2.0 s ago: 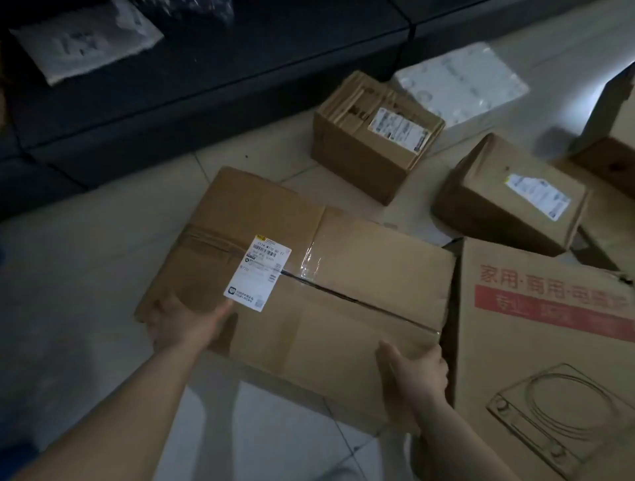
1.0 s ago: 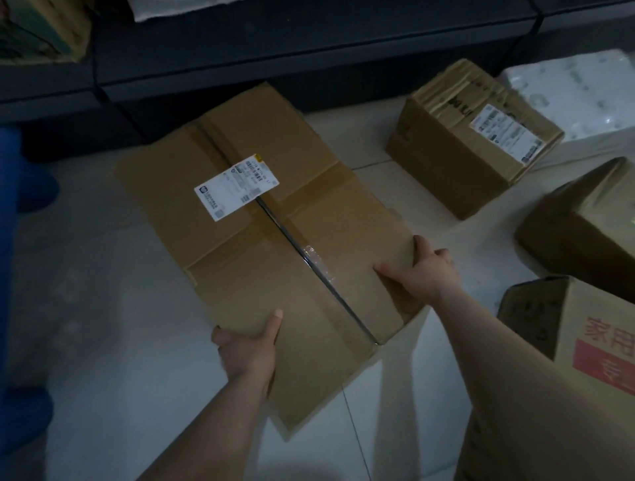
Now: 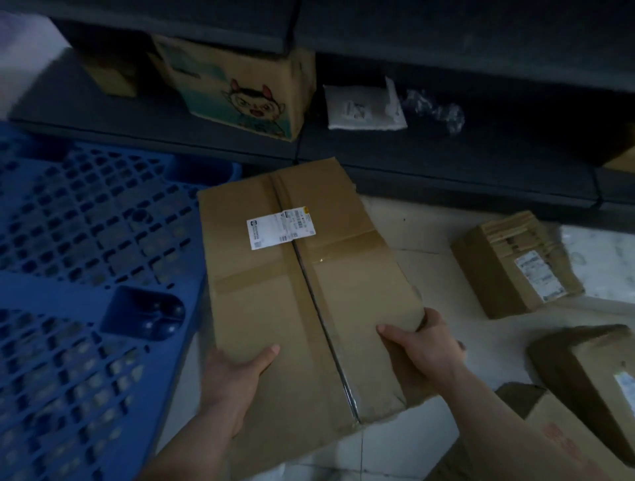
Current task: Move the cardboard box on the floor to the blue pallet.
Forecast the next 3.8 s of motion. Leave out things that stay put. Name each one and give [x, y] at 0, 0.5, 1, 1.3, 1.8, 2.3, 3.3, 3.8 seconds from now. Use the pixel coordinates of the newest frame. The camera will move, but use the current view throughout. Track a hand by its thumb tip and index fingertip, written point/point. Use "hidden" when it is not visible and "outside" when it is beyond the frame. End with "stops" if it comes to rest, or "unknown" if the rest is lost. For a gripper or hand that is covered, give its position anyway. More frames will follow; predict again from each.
large flat cardboard box with white label: [310, 298] [149, 222] [68, 166] [91, 161] [106, 173] [109, 179] [51, 127] [51, 127]
left hand: [280, 340]/[237, 338] [123, 299]/[81, 331] [53, 224]/[34, 279] [86, 206]/[72, 250] [117, 205]/[101, 239] [129, 211]/[108, 241] [83, 99]/[76, 116] outside
right hand: [379, 321]/[413, 312] [254, 225]/[304, 206] [137, 145]/[194, 143] [155, 135]/[192, 126] [159, 148]/[179, 139] [173, 160]/[186, 147] [158, 68]/[172, 61] outside

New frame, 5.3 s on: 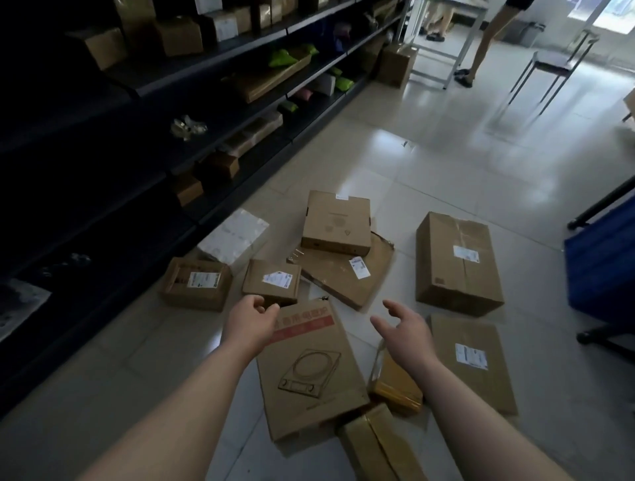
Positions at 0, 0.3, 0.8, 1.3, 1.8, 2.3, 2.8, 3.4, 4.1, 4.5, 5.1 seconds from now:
induction cooker box with red print: [310, 367] [310, 367] [310, 367] [308, 367] [304, 367] [278, 364] [195, 431] outside outside outside outside
left hand: [276, 301]/[262, 295] [282, 310]/[269, 309] [283, 358]/[266, 362] [278, 383]/[252, 394] [282, 389]/[261, 397] [254, 399]/[228, 413] outside outside outside outside outside
right hand: [372, 315]/[384, 297] [360, 312]/[368, 301] [345, 340]/[352, 329] [333, 366]/[347, 358] [325, 364]/[344, 350] [305, 356]/[324, 334] [234, 393]/[256, 346] outside outside outside outside

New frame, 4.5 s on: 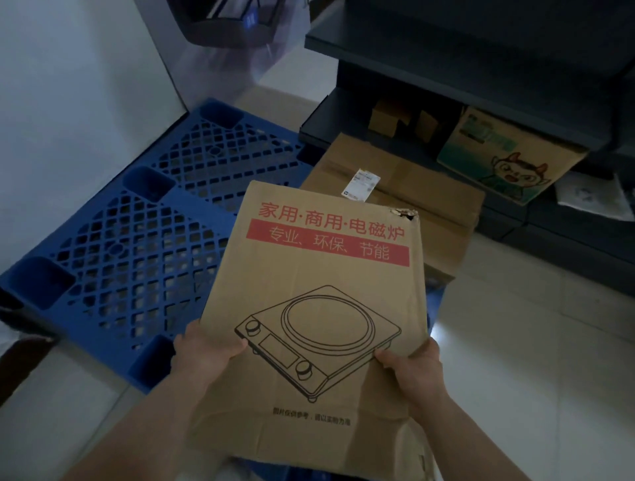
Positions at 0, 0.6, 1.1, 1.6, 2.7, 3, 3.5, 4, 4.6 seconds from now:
induction cooker box with red print: [319, 322] [285, 314] [290, 310] [293, 309] [428, 322] stops
left hand: [250, 336]/[214, 324] [230, 311]/[211, 294] [240, 303]/[220, 282] [240, 300]/[220, 275] [619, 333]/[573, 298] unknown
right hand: [370, 348]/[408, 340] [322, 342]/[362, 344] [319, 339]/[357, 344] [322, 341]/[362, 346] outside unknown

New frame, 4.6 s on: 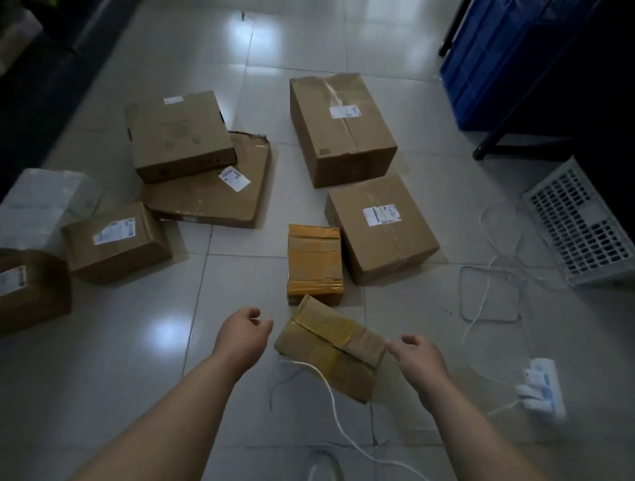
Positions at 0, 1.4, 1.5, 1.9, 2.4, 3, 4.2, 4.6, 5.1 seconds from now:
cardboard box with crossed yellow tape: [330, 347] [249, 321] [205, 326] outside hidden hidden outside outside hidden
left hand: [269, 317]/[256, 308] [190, 313]/[171, 307] [139, 325]/[118, 320] outside unknown
right hand: [384, 339]/[400, 338] [294, 284]/[305, 292] [259, 276]/[272, 287] outside/[33, 355] outside outside outside outside outside

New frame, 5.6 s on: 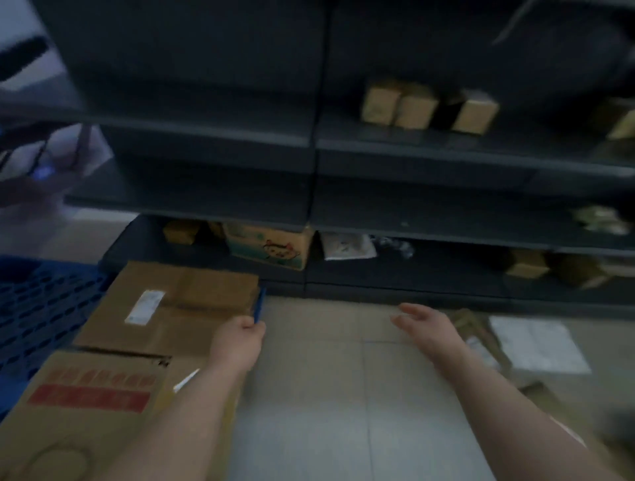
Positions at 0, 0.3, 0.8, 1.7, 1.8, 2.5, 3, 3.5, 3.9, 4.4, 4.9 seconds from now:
small cardboard box with black lettering: [478, 337] [478, 337] [478, 337] [478, 337] [478, 337] [465, 345] [461, 321] [426, 330] [339, 433] outside outside
left hand: [260, 320]/[260, 323] [431, 321]/[417, 317] [562, 347]/[539, 344] [485, 328]/[475, 331] [479, 331]/[466, 332] [459, 347]/[447, 349] [447, 323]/[435, 320] [408, 349]/[394, 340] [317, 466]/[301, 462] outside outside
right hand: [392, 318]/[398, 307] outside outside [551, 337]/[551, 339] [538, 337]/[538, 338] [486, 343]/[482, 341] [477, 322]/[477, 320] [436, 325]/[429, 322] [349, 404]/[344, 398] outside outside

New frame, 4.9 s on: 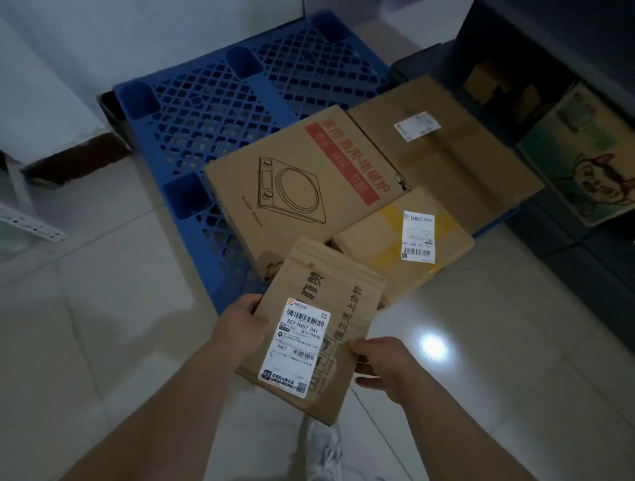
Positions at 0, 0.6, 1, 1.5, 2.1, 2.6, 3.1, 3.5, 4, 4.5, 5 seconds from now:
small cardboard box with black lettering: [315, 327] [301, 315] [305, 307] [307, 305] [311, 305] [333, 303] [333, 303] hidden hidden hidden hidden
left hand: [261, 316]/[270, 304] [267, 301]/[275, 275] [267, 294]/[267, 279] [270, 296]/[267, 288] [270, 297]/[265, 285] [309, 264]/[298, 245] [537, 67]/[506, 43] unknown
right hand: [350, 345]/[349, 352] [325, 347]/[322, 353] [323, 339]/[322, 348] [338, 337]/[333, 343] [338, 329]/[339, 339] [388, 295]/[408, 296] outside unknown

